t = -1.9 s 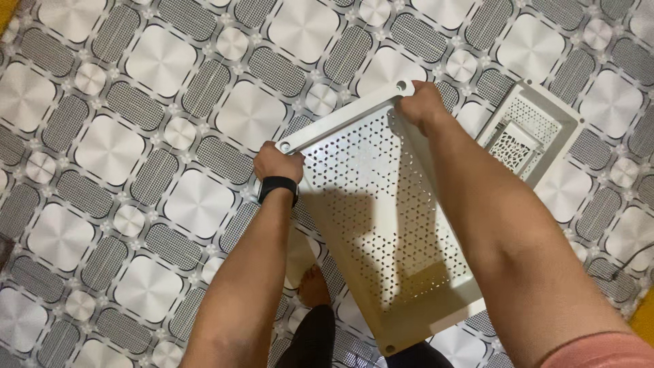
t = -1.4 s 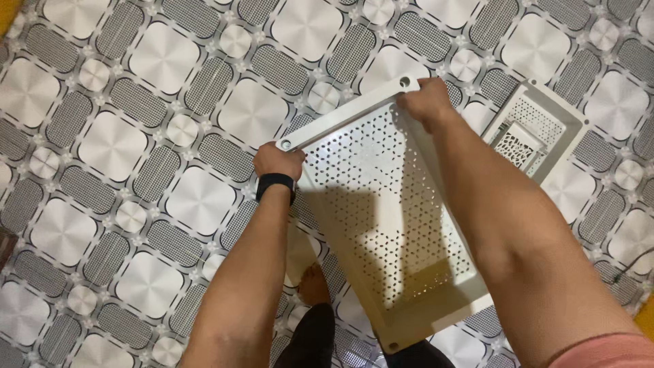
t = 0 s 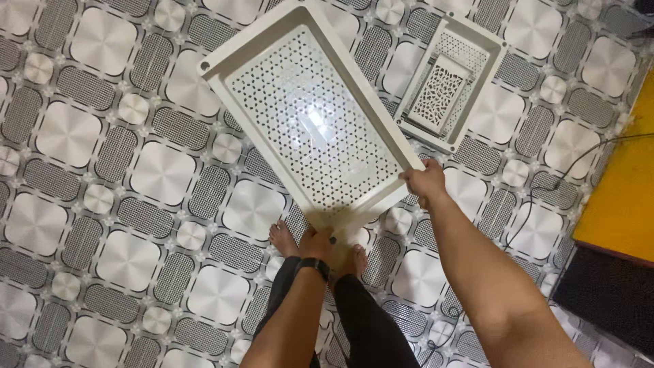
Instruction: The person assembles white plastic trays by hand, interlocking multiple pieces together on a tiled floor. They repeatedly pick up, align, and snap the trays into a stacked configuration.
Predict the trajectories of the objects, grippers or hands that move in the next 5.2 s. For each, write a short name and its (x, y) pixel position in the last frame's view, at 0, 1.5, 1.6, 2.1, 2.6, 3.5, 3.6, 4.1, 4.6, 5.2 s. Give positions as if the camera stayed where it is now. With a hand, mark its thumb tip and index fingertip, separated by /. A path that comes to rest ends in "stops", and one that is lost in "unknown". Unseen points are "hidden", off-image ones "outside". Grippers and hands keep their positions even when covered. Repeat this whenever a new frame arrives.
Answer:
white perforated plastic tray: (312, 118) (410, 15) (401, 23) (381, 21) (352, 25) outside stops
white plastic tiered rack: (335, 225) (280, 129) (274, 129) (219, 71) (144, 0) (186, 5) (201, 22) (226, 54) (206, 50) (245, 94)
white lattice side panel: hidden (341, 204) (341, 204) (298, 137) (245, 43) (285, 37) (297, 43) (323, 50) (314, 53) (284, 48)
left hand: (332, 234)/(328, 228) (329, 237)/(320, 216) (320, 232)/(315, 217) (268, 180)/(267, 153) (227, 70)/(213, 63) (281, 69)/(264, 64) (296, 79)/(280, 77) (277, 122)/(267, 112) (273, 114)/(274, 127) (230, 112)/(244, 118)
right hand: (403, 173)/(415, 163) (395, 111)/(389, 113) (392, 111)/(387, 112) (381, 100)/(374, 108) (343, 101)/(339, 101) (324, 109)/(318, 112) (314, 122)/(309, 124) (332, 109)/(322, 112) (309, 99)/(297, 98) (331, 117)/(355, 113)

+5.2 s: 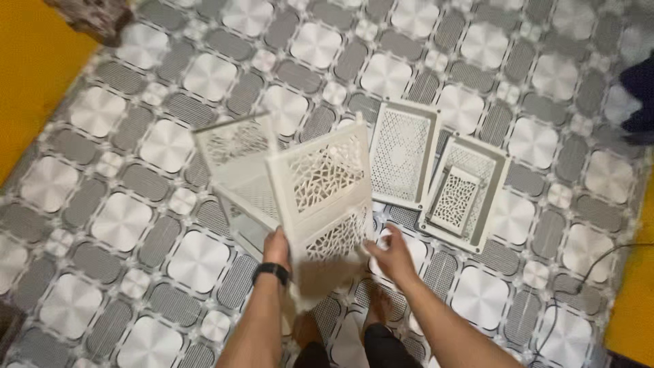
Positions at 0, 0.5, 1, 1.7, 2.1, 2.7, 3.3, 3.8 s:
white plastic tiered rack: (291, 210) (348, 271) (338, 358) outside (259, 342) (266, 351) (266, 332) (268, 318)
white lattice side panel: (323, 174) (375, 174) (456, 219) outside outside outside outside outside
left hand: (280, 226)/(289, 228) (252, 236)/(251, 224) (313, 340)/(260, 261) (336, 364)/(311, 292) (339, 352)/(324, 294) (339, 364)/(327, 295) (367, 341)/(347, 278) (366, 342)/(343, 287)
right hand: (369, 233)/(385, 224) (423, 258)/(412, 238) (502, 270)/(581, 237) outside/(360, 298) outside/(373, 282) outside/(371, 305) (374, 359)/(384, 292) (366, 362)/(390, 291)

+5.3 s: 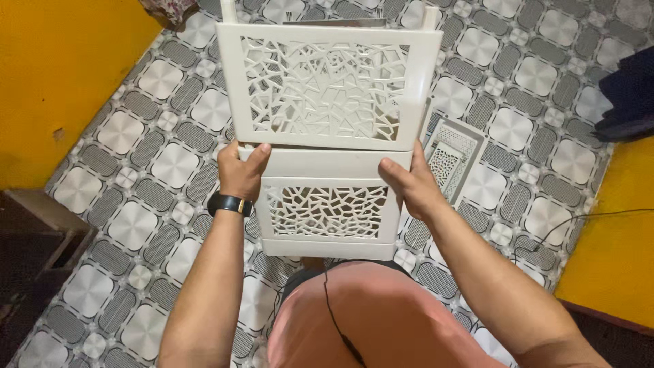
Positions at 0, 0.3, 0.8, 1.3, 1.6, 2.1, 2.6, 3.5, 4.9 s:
white plastic tiered rack: (327, 184) (327, 191) (331, 193) (348, 200) (351, 198) (346, 203) (347, 200) (330, 203) (296, 193)
white lattice side panel: (327, 88) (318, 96) (314, 110) (298, 123) (297, 119) (303, 122) (293, 122) (303, 121) (384, 135)
left hand: (267, 144)/(264, 142) (263, 157)/(263, 153) (284, 145)/(230, 119) (358, 179)/(366, 155) (352, 194)/(363, 156) (371, 178)/(374, 163) (349, 196)/(364, 167) (368, 193)/(413, 142) (310, 179)/(288, 159)
right hand: (386, 159)/(401, 133) (406, 139)/(375, 145) (379, 146)/(354, 154) (369, 155)/(355, 166) (370, 154)/(357, 166) (369, 156)/(358, 165) (366, 156)/(357, 171) (379, 156)/(358, 164) (322, 152)/(313, 111)

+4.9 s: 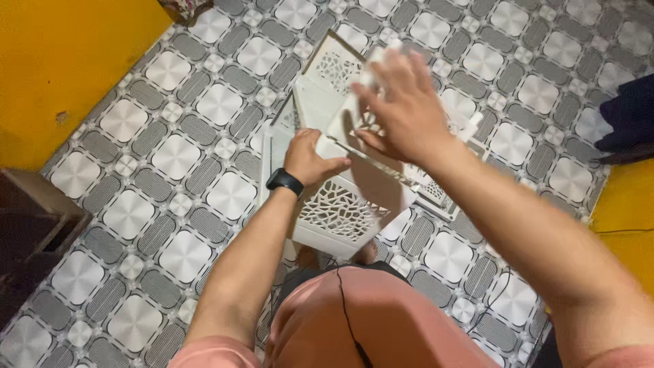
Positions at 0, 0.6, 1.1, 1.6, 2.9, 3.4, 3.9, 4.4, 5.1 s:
white plastic tiered rack: (332, 174) (331, 164) (348, 154) (347, 123) (351, 83) (344, 116) (370, 115) (405, 120) (418, 179)
white lattice side panel: (414, 128) (440, 102) (440, 115) (423, 146) (405, 154) (420, 144) (420, 144) hidden hidden
left hand: (347, 161)/(327, 142) (351, 169)/(330, 142) (354, 157)/(334, 137) (344, 153)/(332, 132) (331, 116)/(318, 101) (307, 126)/(303, 137) (390, 199)/(380, 186) (383, 149)/(326, 65) (373, 71)/(366, 95)
right hand: (366, 134)/(365, 92) (370, 134)/(393, 107) (464, 133)/(460, 131) (422, 158)/(418, 154) (393, 170)/(396, 166) (378, 164)/(380, 161) (350, 118)/(367, 104) (441, 174)/(441, 159) (495, 238)/(501, 216)

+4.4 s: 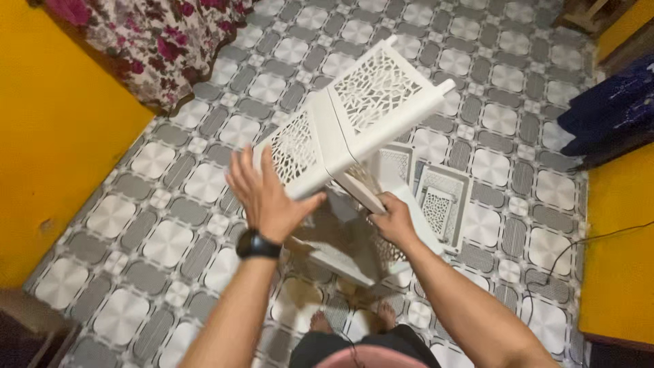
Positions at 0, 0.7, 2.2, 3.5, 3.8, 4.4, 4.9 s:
white plastic tiered rack: (337, 179) (343, 220) (351, 246) (355, 245) (363, 246) (368, 247) (371, 249)
left hand: (316, 202)/(264, 153) (294, 153)/(300, 166) (373, 238)/(370, 191) (378, 246)/(343, 205) (388, 238)/(349, 216) (392, 245)/(349, 217) (392, 245)/(365, 190)
right hand: (371, 215)/(369, 204) (410, 258)/(409, 239) (381, 234)/(383, 180) (378, 230)/(395, 198) (382, 225)/(410, 198) (384, 233)/(415, 199) (390, 229)/(408, 212)

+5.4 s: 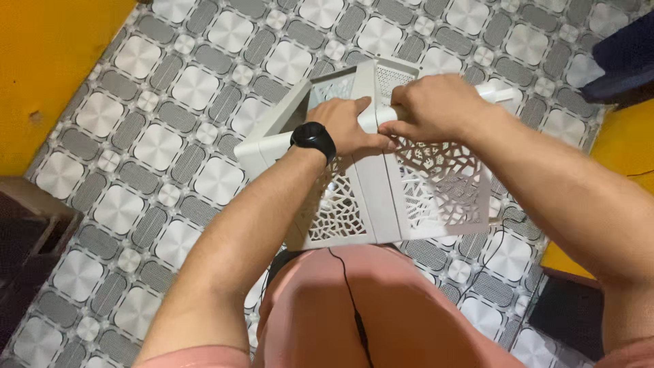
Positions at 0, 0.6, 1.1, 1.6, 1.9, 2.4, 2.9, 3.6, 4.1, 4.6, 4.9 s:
white plastic tiered rack: (363, 162) (366, 171) (361, 171) (359, 163) (361, 144) (352, 130) (359, 138) (367, 134) (372, 136) (373, 121) (358, 116)
left hand: (390, 150)/(364, 100) (395, 151)/(369, 110) (387, 153)/(360, 125) (369, 128)/(341, 100) (324, 94)/(308, 93) (290, 88)/(273, 102) (439, 22)/outside (425, 3)/outside (427, 1)/outside (354, 48)/outside (304, 104)/(283, 77)
right hand: (387, 130)/(411, 114) (394, 134)/(412, 116) (390, 134)/(410, 120) (426, 128)/(504, 83) (448, 164)/(458, 141) (419, 125)/(410, 123) (398, 131)/(394, 131) (394, 124)/(394, 125) (393, 124)/(392, 126) (434, 116)/(428, 118) (432, 114)/(429, 103)

